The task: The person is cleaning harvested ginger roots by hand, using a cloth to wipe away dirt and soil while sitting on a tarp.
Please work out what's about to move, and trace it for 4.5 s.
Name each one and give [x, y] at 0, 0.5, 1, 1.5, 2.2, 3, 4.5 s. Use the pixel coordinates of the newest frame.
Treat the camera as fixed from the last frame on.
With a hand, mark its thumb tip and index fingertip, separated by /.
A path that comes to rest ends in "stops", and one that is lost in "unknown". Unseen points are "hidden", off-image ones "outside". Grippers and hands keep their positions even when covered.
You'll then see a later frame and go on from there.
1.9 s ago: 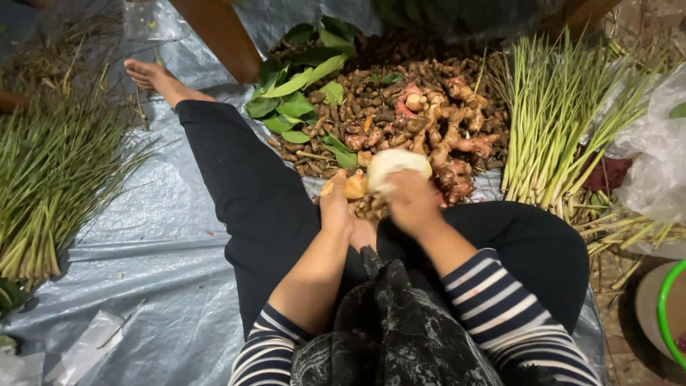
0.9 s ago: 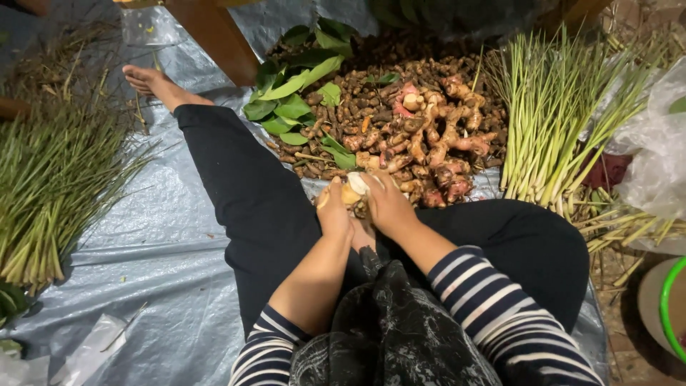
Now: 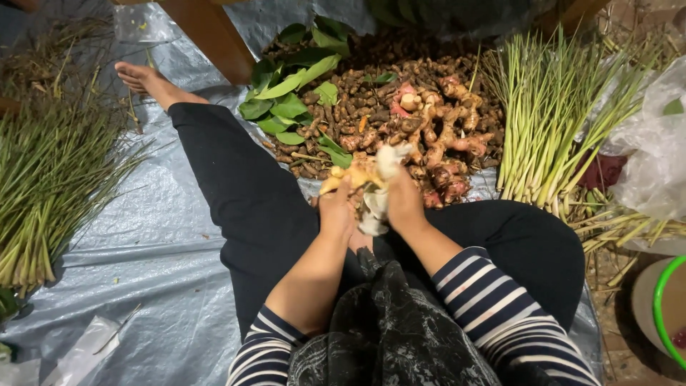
white cloth: [383, 182] [386, 201] [352, 182] [363, 198] [370, 193] [355, 192] [373, 181]
long pale ginger root: [352, 178] [355, 182] [357, 200] [344, 192] [344, 186] [342, 181] [338, 179]
left hand: [351, 180]/[340, 180] [352, 182]/[342, 174] [342, 184]/[341, 182] [323, 164]/[328, 178] [318, 172]/[343, 169] [335, 175]/[324, 192] [321, 173]/[329, 172]
right hand: [392, 180]/[386, 166] [396, 173]/[384, 169] [362, 201]/[356, 194] [365, 195]/[360, 195] [369, 195]/[368, 192] [359, 202]/[362, 200] [361, 198]/[365, 200]

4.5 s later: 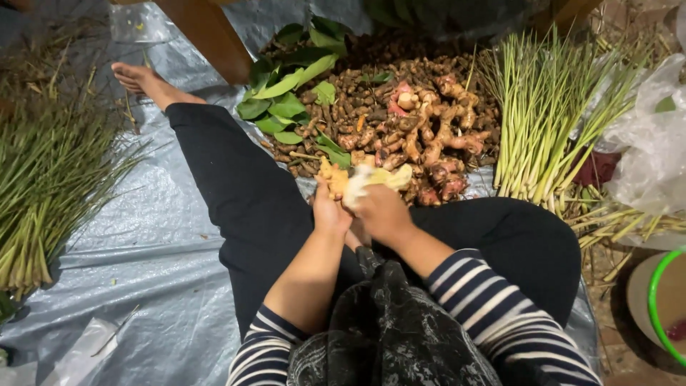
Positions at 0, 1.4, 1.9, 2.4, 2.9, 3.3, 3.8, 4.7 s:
white cloth: [370, 181] [351, 192] [361, 202] [352, 209] [368, 189] [385, 185] [442, 175] [433, 181]
long pale ginger root: [336, 179] [323, 185] [330, 183] [342, 186] [366, 219] [372, 214] [373, 117] outside
left hand: [318, 173]/[326, 172] [309, 180]/[318, 175] [310, 176]/[328, 173] [325, 174]/[340, 175] [368, 190]/[379, 207] [378, 192]/[381, 195] [384, 150]/[368, 114] outside
right hand: [359, 198]/[362, 199] [351, 205]/[349, 198] [361, 204]/[359, 197] [356, 210]/[352, 205] [367, 188]/[365, 185] [388, 166]/[385, 162] [478, 136]/[471, 132] [457, 143]/[442, 138]

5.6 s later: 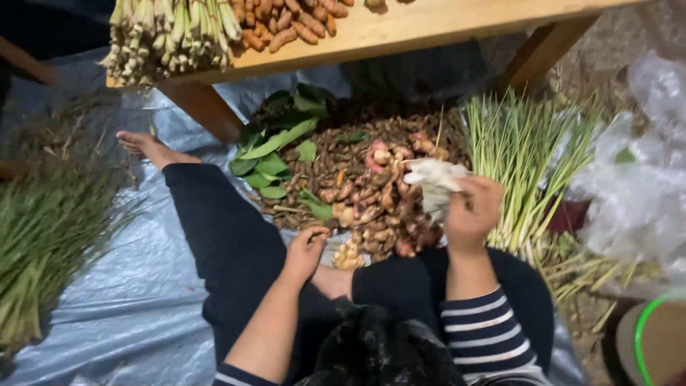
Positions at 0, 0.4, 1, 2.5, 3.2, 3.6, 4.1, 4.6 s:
white cloth: [434, 182] [429, 224] [401, 227] [357, 232] [354, 240] [360, 240] [377, 268] [353, 277]
knobby pale ginger root: [348, 255] [348, 255] [337, 257] [329, 248] [325, 251] [324, 258] [318, 266] [317, 267]
left hand: [325, 240]/[329, 233] [328, 242]/[326, 248] [335, 249]/[333, 244] [343, 256]/[333, 231] [344, 259]/[332, 234] [345, 264]/[338, 240] [321, 248]/[333, 239] [328, 245]/[332, 240]
right hand: [446, 181]/[447, 185] [471, 206]/[477, 205] [424, 210]/[414, 201] [345, 238]/[357, 244] [356, 239]/[356, 233] [343, 246]/[357, 244] [363, 257]/[377, 264] [338, 267]/[338, 259]

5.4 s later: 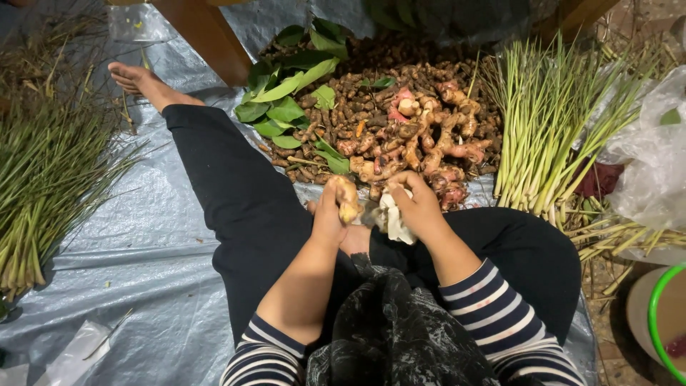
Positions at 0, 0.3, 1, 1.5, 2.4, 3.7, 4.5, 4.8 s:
white cloth: [393, 216] [399, 182] [371, 198] [417, 172] [374, 189] [392, 177] [381, 187] [384, 180]
knobby pale ginger root: [346, 198] [354, 189] [354, 197] [359, 183] [360, 198] [373, 198] [368, 206] [376, 207]
left hand: [331, 180]/[344, 180] [348, 185]/[346, 176] [362, 194]/[352, 184] [366, 195]/[347, 168] [372, 209]/[365, 193] [376, 216]/[365, 182] [374, 224]/[370, 191] [374, 221]/[371, 186]
right hand: [393, 185]/[391, 185] [418, 174]/[419, 164] [381, 197]/[390, 179] [437, 167]/[440, 157] [377, 194]/[381, 182] [406, 179]/[392, 173] [395, 187]/[379, 195] [401, 181]/[385, 187]

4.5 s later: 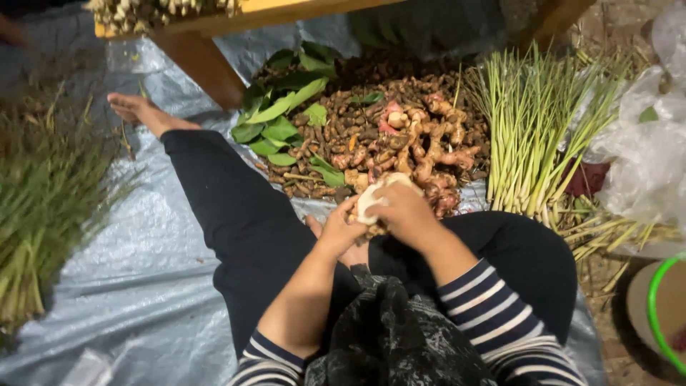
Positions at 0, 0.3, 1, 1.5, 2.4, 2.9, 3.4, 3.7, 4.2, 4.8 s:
white cloth: [374, 197] [377, 190] [381, 189] [397, 183] [375, 184] [377, 186] [393, 191] [367, 209] [393, 187] [388, 194]
left hand: [369, 233]/[364, 201] [370, 231]/[365, 196] [368, 230]/[365, 196] [361, 215]/[356, 192] [362, 210]/[352, 194] [366, 211]/[356, 194] [370, 216]/[360, 196] [370, 219]/[358, 197] [366, 211]/[355, 189] [372, 220]/[363, 194]
right hand: [388, 197]/[373, 205] [393, 191]/[378, 197] [390, 191]/[377, 194] [404, 176]/[399, 166] [368, 203]/[363, 188] [378, 189]/[368, 186] [404, 175]/[396, 177] [368, 195]/[365, 188] [402, 178]/[400, 167] [395, 185]/[385, 178]

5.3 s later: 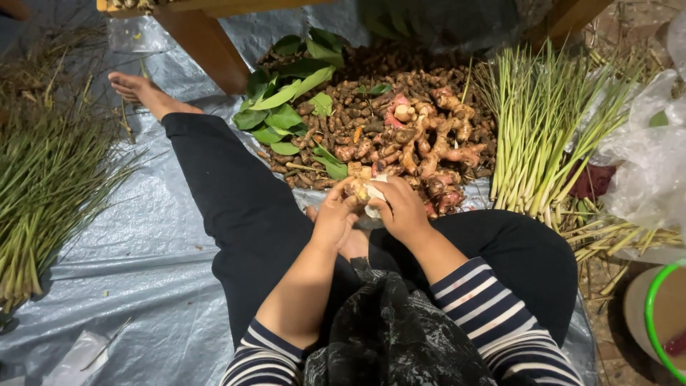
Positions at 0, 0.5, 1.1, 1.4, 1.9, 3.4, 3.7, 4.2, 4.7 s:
white cloth: [376, 195] [386, 194] [367, 202] [365, 204] [364, 201] [375, 199] [358, 203] [358, 204] [365, 196]
knobby pale ginger root: [357, 193] [357, 206] [349, 211] [361, 216] [342, 212] [344, 200] [341, 200] [340, 198] [344, 192]
left hand: [359, 197]/[351, 175] [325, 183]/[361, 170] [327, 187]/[362, 181] [349, 198]/[348, 205] [329, 193]/[346, 182] [321, 188]/[338, 172] [327, 191]/[337, 176] stops
right hand: [370, 202]/[370, 182] [384, 190]/[384, 176] [358, 215]/[348, 219] [373, 198]/[364, 193] [354, 217]/[344, 211] [381, 194]/[372, 193] [370, 203]/[357, 204] [372, 205]/[356, 203] [369, 204]/[362, 200]

